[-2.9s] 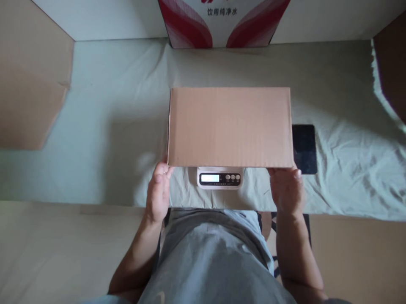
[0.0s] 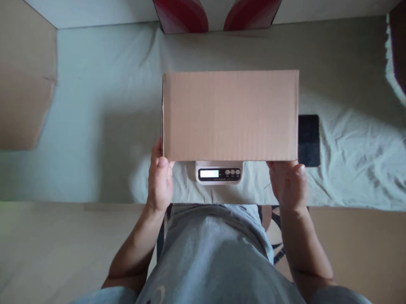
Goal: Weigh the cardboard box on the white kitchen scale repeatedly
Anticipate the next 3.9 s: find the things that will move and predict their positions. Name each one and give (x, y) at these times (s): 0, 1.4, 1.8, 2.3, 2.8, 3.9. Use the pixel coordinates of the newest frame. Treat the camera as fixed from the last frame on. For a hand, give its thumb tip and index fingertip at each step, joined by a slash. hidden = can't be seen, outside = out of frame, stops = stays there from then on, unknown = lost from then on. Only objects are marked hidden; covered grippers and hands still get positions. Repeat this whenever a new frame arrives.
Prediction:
brown cardboard box: (230, 117) (233, 109) (231, 50) (224, 70) (223, 70) (231, 113)
left hand: (160, 156)/(168, 133) (154, 157)/(165, 131) (161, 95)/(158, 73) (168, 100)/(171, 89) (158, 101)/(165, 92) (160, 167)/(169, 147)
right hand: (307, 164)/(279, 135) (318, 156)/(286, 137) (311, 96)/(280, 91) (286, 95)/(261, 98) (286, 90)/(264, 91) (308, 163)/(278, 141)

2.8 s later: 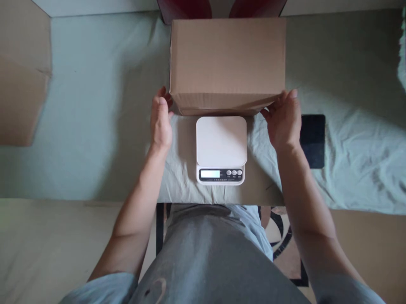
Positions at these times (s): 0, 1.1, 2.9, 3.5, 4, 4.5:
brown cardboard box: (228, 65) (236, 114) (231, 65) (231, 66) (233, 67) (244, 115)
white kitchen scale: (221, 150) (221, 150) (221, 150) (218, 168) (217, 175) (217, 175)
left hand: (158, 98)/(166, 88) (160, 169)/(169, 147) (173, 99)/(176, 87) (187, 186)/(192, 161) (159, 85)/(173, 71) (137, 146)/(176, 125)
right hand: (295, 88)/(270, 89) (316, 167)/(284, 143) (286, 98)/(267, 91) (255, 187)/(248, 163) (304, 82)/(280, 71) (344, 160)/(293, 148)

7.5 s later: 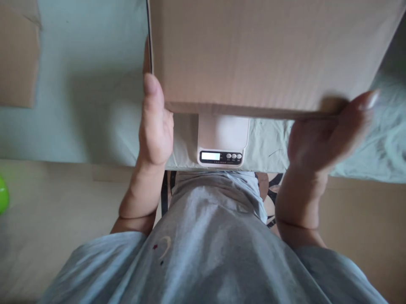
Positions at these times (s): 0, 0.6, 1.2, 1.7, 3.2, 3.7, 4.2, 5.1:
brown cardboard box: (263, 52) (246, 87) (247, 86) (264, 57) (245, 51) (251, 79) (245, 95) (245, 92)
left hand: (141, 75)/(182, 43) (163, 124)/(178, 96) (140, 123)/(151, 96) (153, 85)/(183, 64) (162, 61)/(178, 36) (160, 135)/(167, 93) (156, 136)/(169, 105) (169, 150)/(170, 110)

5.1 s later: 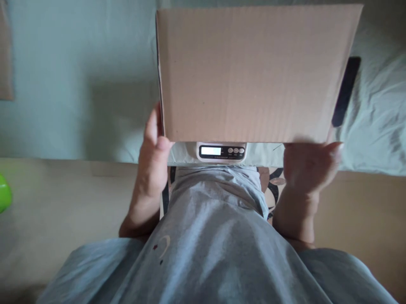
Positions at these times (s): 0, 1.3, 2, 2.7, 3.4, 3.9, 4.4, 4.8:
brown cardboard box: (252, 74) (244, 35) (265, 32) (249, 66) (248, 66) (256, 60) (268, 42) (250, 42)
left hand: (161, 147)/(161, 99) (148, 48)/(145, 27) (150, 35)/(149, 13) (165, 136)/(165, 99) (126, 129)/(139, 90) (148, 122)/(163, 85) (157, 41)/outside (175, 53)/(173, 33)
right hand: (358, 146)/(327, 105) (337, 50)/(319, 29) (392, 39)/(366, 5) (342, 138)/(301, 109) (379, 129)/(335, 94) (375, 131)/(332, 92) unknown

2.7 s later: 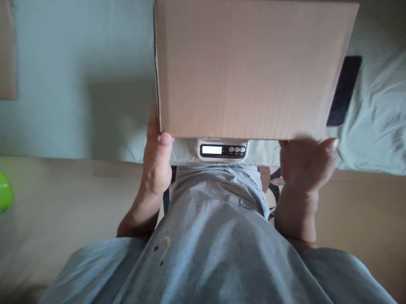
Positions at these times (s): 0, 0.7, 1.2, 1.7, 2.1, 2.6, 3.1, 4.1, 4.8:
brown cardboard box: (250, 69) (249, 69) (257, 64) (270, 46) (251, 46) (250, 46) (255, 44) (256, 71) (255, 74)
left hand: (167, 139)/(167, 102) (128, 132)/(142, 93) (151, 126)/(166, 89) (160, 46)/(161, 1) (177, 57)/(175, 37) (137, 56)/(141, 36) (151, 46)/(161, 25) (164, 141)/(172, 107) (139, 146)/(144, 95)
right hand: (343, 142)/(302, 112) (380, 133)/(336, 98) (376, 136)/(333, 96) unknown

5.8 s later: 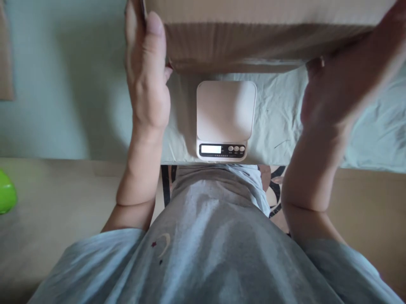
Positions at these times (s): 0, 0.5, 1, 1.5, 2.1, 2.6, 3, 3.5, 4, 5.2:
brown cardboard box: (263, 30) (246, 37) (245, 33) outside (257, 51) (254, 56) (254, 56) (261, 50) (262, 34) (248, 35)
left hand: (152, 19)/outside (172, 41)/(162, 20) (145, 49)/(148, 18) (134, 46)/outside (161, 129)/(159, 91) (144, 126)/(153, 89) (149, 126)/(158, 89) (149, 121)/(153, 61) (159, 30)/outside (161, 39)/(162, 16)
right hand: outside (316, 40)/(317, 11) (356, 32)/(329, 5) outside (343, 129)/(328, 90) (368, 130)/(342, 87) (371, 134)/(343, 88) (385, 128)/(346, 78) (359, 31)/(341, 12) (331, 24)/(307, 18)

